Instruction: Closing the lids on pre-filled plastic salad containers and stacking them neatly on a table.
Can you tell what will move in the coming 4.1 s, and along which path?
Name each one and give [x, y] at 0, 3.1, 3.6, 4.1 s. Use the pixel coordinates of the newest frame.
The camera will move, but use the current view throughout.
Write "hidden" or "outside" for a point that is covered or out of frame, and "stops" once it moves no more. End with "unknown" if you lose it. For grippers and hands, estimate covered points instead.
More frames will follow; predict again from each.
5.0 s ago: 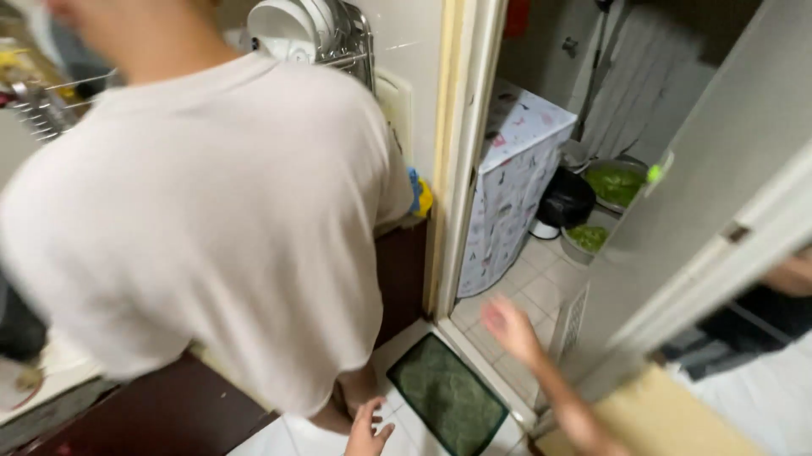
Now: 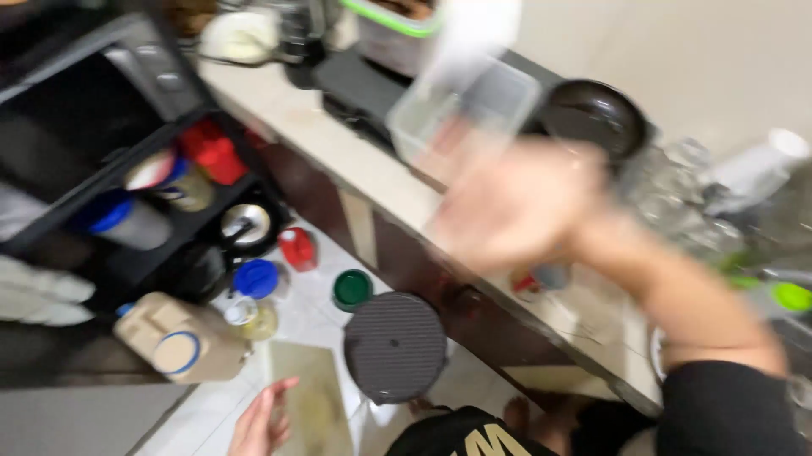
cleaver with black handle: [463, 76] [692, 281] [692, 273] [709, 263]
pale plastic cutting board: [311, 399] hidden hidden [244, 335]

